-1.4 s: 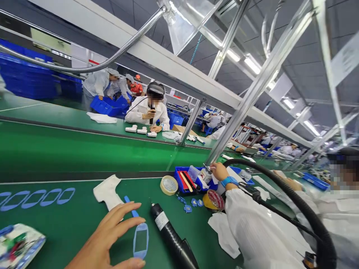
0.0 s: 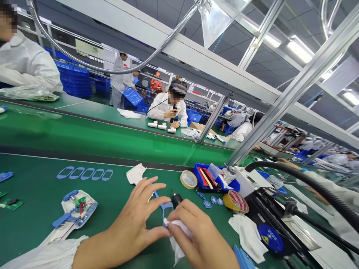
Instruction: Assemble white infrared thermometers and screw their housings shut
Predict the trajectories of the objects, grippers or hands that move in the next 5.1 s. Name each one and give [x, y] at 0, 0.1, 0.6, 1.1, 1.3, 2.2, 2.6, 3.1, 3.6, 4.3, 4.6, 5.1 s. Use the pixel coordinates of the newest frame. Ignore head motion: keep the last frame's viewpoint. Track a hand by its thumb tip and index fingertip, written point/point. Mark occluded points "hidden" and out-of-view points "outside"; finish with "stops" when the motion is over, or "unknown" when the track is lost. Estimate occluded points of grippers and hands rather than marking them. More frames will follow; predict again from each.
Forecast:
white wiping cloth: [178, 238] [176, 234] [195, 230] [176, 224] [175, 243] [175, 258] [173, 260] [181, 253] [173, 258] [172, 234] [183, 230] [199, 237]
blue-framed display lens: [167, 214] [166, 217] [169, 217] [167, 219] [167, 213] [172, 225] [172, 225] [171, 221] [170, 219] [168, 217] stops
left hand: [169, 226]/[170, 201] [169, 226]/[171, 201] [170, 229]/[172, 201] [170, 229]/[171, 203] [170, 226]/[172, 200] [168, 242]/[175, 204] [169, 241]/[176, 205] [169, 241]/[175, 203] [168, 234]/[173, 201] [166, 231]/[172, 204] [165, 224]/[171, 202] [167, 231]/[172, 201]
right hand: [174, 219]/[167, 221] [174, 217]/[167, 219] [189, 210]/[184, 213] [174, 215]/[165, 217] [176, 223]/[167, 228] [172, 218]/[163, 223] [173, 227]/[166, 223] [183, 222]/[178, 214] [178, 221]/[172, 211] [179, 232]/[167, 227] [188, 232]/[173, 228] [204, 222]/[195, 215]

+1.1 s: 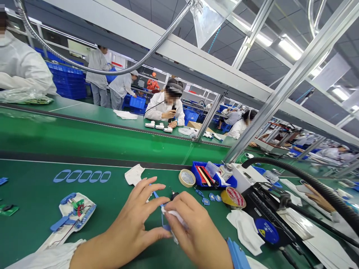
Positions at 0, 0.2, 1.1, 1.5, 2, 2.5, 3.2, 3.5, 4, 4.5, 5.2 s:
white wiping cloth: [175, 223] [174, 241] [175, 255] [172, 257] [181, 251] [173, 255] [172, 232] [182, 227] [197, 234] [191, 238] [212, 196]
blue-framed display lens: [165, 217] [166, 212] [171, 223] [171, 223] [169, 220] [168, 218] [167, 215] [165, 213] [166, 215] [167, 218] [167, 225]
left hand: [169, 227]/[170, 201] [168, 225]/[170, 199] [167, 240]/[173, 203] [168, 239]/[174, 203] [167, 239]/[173, 202] [167, 232]/[171, 200] [165, 229]/[171, 202] [164, 222]/[169, 200] [166, 229]/[170, 200] [164, 233]/[171, 201] [163, 231]/[170, 204]
right hand: [173, 213]/[164, 215] [175, 221]/[166, 226] [171, 216]/[162, 222] [172, 225]/[165, 222] [181, 220]/[176, 212] [176, 218]/[170, 210] [177, 230]/[166, 226] [186, 229]/[172, 226] [201, 219]/[192, 212] [192, 215]/[188, 213] unknown

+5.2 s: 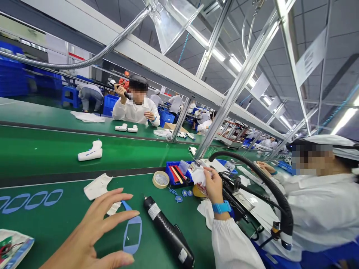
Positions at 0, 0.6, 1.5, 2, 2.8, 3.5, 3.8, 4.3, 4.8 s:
white wiping cloth: [182, 194] [191, 176] stops
blue-framed display lens: [132, 235] [133, 240] hidden [64, 221] [20, 256] outside outside outside outside
thermometer body with electronics: [12, 248] [12, 248] [12, 248] [1, 268] outside outside outside stops
left hand: [128, 243]/[135, 211] [129, 257]/[136, 216] unknown

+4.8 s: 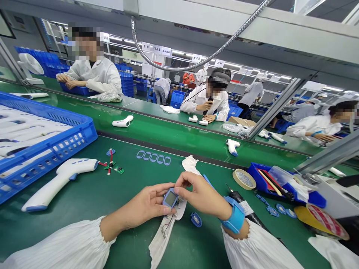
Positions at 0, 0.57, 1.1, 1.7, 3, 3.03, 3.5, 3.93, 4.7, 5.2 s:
blue-framed display lens: [171, 198] [169, 198] [168, 195] [167, 186] [168, 188] [168, 188] [166, 188] [163, 189] [165, 185] [163, 184]
thermometer body with electronics: [169, 214] [168, 215] [167, 213] [169, 193] [165, 194] [165, 194] [164, 193] [161, 193] [157, 198] [155, 198]
left hand: [174, 210]/[180, 184] [174, 209]/[178, 184] [172, 203]/[174, 179] [158, 192]/[168, 179] [162, 185]/[170, 175] [162, 185]/[170, 175] [165, 198]/[172, 179] [168, 191]/[169, 182] [165, 178]/[167, 186] [164, 177]/[163, 190]
right hand: [176, 188]/[176, 191] [173, 187]/[175, 183] [173, 183]/[175, 192] [163, 195]/[164, 183] [166, 195]/[165, 206] [166, 195]/[165, 207] [163, 197]/[163, 206] [160, 198]/[160, 209] [174, 189]/[170, 193] [175, 203]/[165, 192]

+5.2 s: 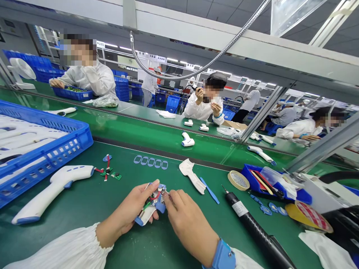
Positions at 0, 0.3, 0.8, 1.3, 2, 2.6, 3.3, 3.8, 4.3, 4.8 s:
blue-framed display lens: [162, 188] [163, 187] [162, 185] [164, 187] [165, 193] [163, 199] [163, 200] [162, 200] [164, 190] [157, 186]
thermometer body with electronics: [154, 202] [155, 201] [155, 200] [156, 202] [157, 206] [161, 202] [162, 203] [160, 203] [159, 203] [164, 201]
left hand: [163, 181]/[162, 194] [163, 180]/[162, 194] [162, 178]/[162, 195] [163, 180]/[164, 193] [164, 186]/[165, 188] [163, 207]/[166, 189] [169, 211]/[169, 192] [167, 203]/[168, 196] [162, 184]/[164, 189] [163, 192]/[164, 188]
right hand: [174, 206]/[164, 196] [172, 209]/[163, 196] [171, 208]/[163, 195] [167, 197]/[165, 201] [170, 197]/[172, 200] [164, 208]/[161, 219] [163, 208]/[165, 220] [162, 208]/[163, 225] [168, 213]/[167, 198] [191, 202]/[191, 188]

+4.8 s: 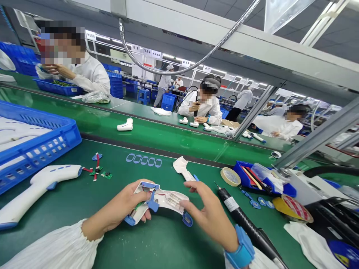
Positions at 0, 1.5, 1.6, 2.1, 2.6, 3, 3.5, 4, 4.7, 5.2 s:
blue-framed display lens: [149, 185] [148, 179] [147, 179] [154, 185] [155, 183] [169, 195] [169, 181] [168, 169] hidden hidden
thermometer body with electronics: [155, 200] [138, 194] [138, 191] [153, 195] [156, 193] [158, 200] [166, 195] [164, 182] [157, 196] [162, 191]
white housing half shell: [183, 169] [167, 189] [158, 196] [153, 200] [155, 196] [157, 205] [166, 197] [163, 184] [154, 201] [161, 195]
blue battery cap: hidden [187, 220] [187, 220] [187, 220] [187, 220] [187, 220] [187, 220] [187, 220] [186, 210] [176, 194]
left hand: [155, 191]/[156, 187] [138, 169]/[154, 176] [137, 169]/[155, 177] [143, 177]/[157, 181] [157, 195]/[158, 179] [162, 207]/[160, 171] [160, 201]/[166, 187] [156, 189]/[155, 166] [169, 184]/[164, 183] [169, 199]/[175, 188]
right hand: [183, 201]/[184, 186] [191, 189]/[184, 181] [184, 196]/[176, 189] [177, 198]/[169, 193] [176, 196]/[171, 189] [157, 207]/[159, 184] [173, 195]/[171, 187] [169, 197]/[170, 193] [191, 211]/[182, 208] [177, 190]/[175, 188]

